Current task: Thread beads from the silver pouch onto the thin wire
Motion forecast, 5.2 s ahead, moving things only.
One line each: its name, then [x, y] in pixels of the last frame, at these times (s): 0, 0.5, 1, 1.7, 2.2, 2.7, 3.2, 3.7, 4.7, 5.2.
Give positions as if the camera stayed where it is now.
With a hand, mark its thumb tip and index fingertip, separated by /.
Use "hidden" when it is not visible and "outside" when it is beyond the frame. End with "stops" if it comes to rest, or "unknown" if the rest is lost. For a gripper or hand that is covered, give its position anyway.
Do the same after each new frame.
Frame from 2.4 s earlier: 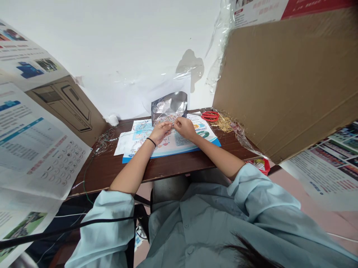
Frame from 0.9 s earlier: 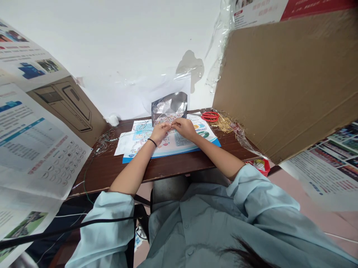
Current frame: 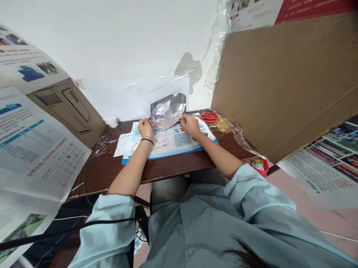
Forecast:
thin beading wire: [166, 121] [168, 121] [169, 126] [169, 128] [170, 126] [171, 128] [172, 127] stops
left hand: [147, 120]/[148, 121] [141, 118]/[144, 120] [169, 124]/[170, 127] [165, 130]/[166, 133] [165, 129]/[164, 131] [163, 128]/[164, 129] [170, 124]/[167, 124] [172, 125]/[171, 125] stops
right hand: [183, 121]/[181, 122] [193, 123]/[191, 121] [170, 128]/[170, 126] [173, 128]/[173, 130] [174, 127]/[174, 129] [174, 128]/[173, 129] [174, 127]/[174, 128] [173, 124]/[172, 125] [173, 126]/[176, 128] [173, 126]/[175, 129]

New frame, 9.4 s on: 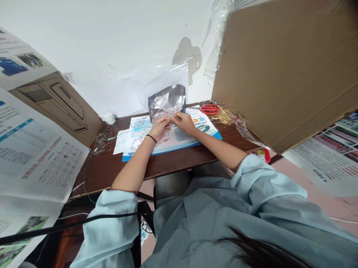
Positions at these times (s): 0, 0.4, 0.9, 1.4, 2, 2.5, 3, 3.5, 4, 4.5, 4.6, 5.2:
thin beading wire: [170, 118] [170, 118] [169, 119] [168, 114] [162, 111] [169, 121] [165, 115] [165, 113] [170, 109] [168, 118] [167, 119] [168, 123]
left hand: [173, 118]/[170, 120] [173, 118]/[170, 122] [172, 117]/[170, 123] [155, 113]/[155, 115] [131, 113]/[133, 113] [169, 119]/[168, 124] unknown
right hand: [172, 119]/[174, 122] [172, 120]/[172, 121] [170, 121]/[169, 120] [176, 114]/[176, 116] [182, 111]/[182, 112] [170, 125]/[172, 127] [183, 118]/[180, 119] [191, 111]/[188, 111] [196, 108]/[192, 108] [169, 119]/[169, 122] [167, 124]/[168, 126] [171, 124]/[173, 128]

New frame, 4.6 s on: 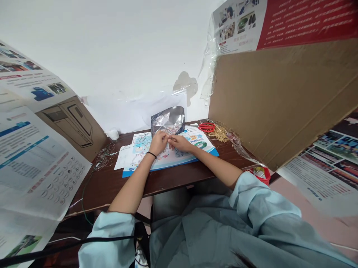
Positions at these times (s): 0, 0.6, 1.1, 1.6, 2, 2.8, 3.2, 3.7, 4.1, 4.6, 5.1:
left hand: [168, 136]/[169, 141] [166, 141]/[168, 141] [162, 141]/[165, 144] [163, 141]/[164, 142] [162, 140]/[165, 142] [166, 134]/[165, 136] [168, 136]/[167, 136] [168, 136]/[169, 136] [169, 134]/[170, 135] [169, 135]/[170, 135] [168, 135]/[168, 133]
right hand: [168, 141]/[169, 143] [172, 141]/[174, 145] [173, 138]/[174, 142] [174, 137]/[177, 141] [176, 132]/[181, 138] [174, 135]/[177, 140] [171, 140]/[176, 145] [168, 138]/[171, 143] [169, 139]/[173, 140] [168, 140]/[173, 141] [173, 137]/[172, 138]

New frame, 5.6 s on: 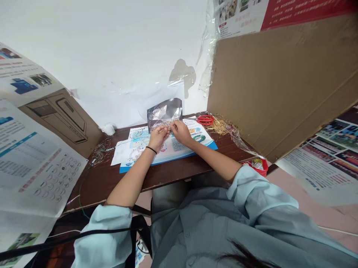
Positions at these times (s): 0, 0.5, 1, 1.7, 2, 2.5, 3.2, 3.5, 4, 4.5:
thin beading wire: [169, 127] [169, 126] [169, 127] [168, 127] [168, 128] [166, 129] [163, 125] [166, 122] [159, 123] [160, 122]
left hand: [170, 128]/[167, 128] [170, 126]/[166, 127] [171, 127]/[167, 128] [170, 127]/[167, 130] [170, 128]/[167, 130] [169, 128]/[166, 132] [138, 127]/[135, 127] [141, 121]/[138, 123] [121, 126]/[119, 129] [120, 125]/[121, 126]
right hand: [171, 126]/[172, 129] [171, 126]/[173, 129] [170, 126]/[172, 129] [169, 128]/[167, 128] [169, 128]/[168, 130] [167, 130]/[167, 131] [181, 120]/[181, 121] [188, 118]/[189, 119] [197, 114]/[197, 113] [192, 108]/[192, 110]

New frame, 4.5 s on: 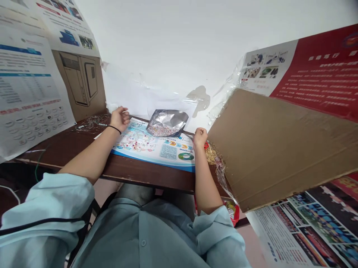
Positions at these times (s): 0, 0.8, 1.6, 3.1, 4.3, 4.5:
thin beading wire: [162, 124] [171, 134] [162, 139] [160, 141] [164, 139] [167, 136]
left hand: [126, 109]/[126, 111] [161, 124]/[159, 132] [163, 135]/[162, 117] [158, 135]/[157, 138] [161, 134]/[162, 136] [165, 133]/[164, 135]
right hand: [195, 127]/[194, 129] [176, 137]/[175, 138] [164, 134]/[161, 140] [160, 141]/[159, 144] [165, 137]/[166, 138] [168, 136]/[170, 139]

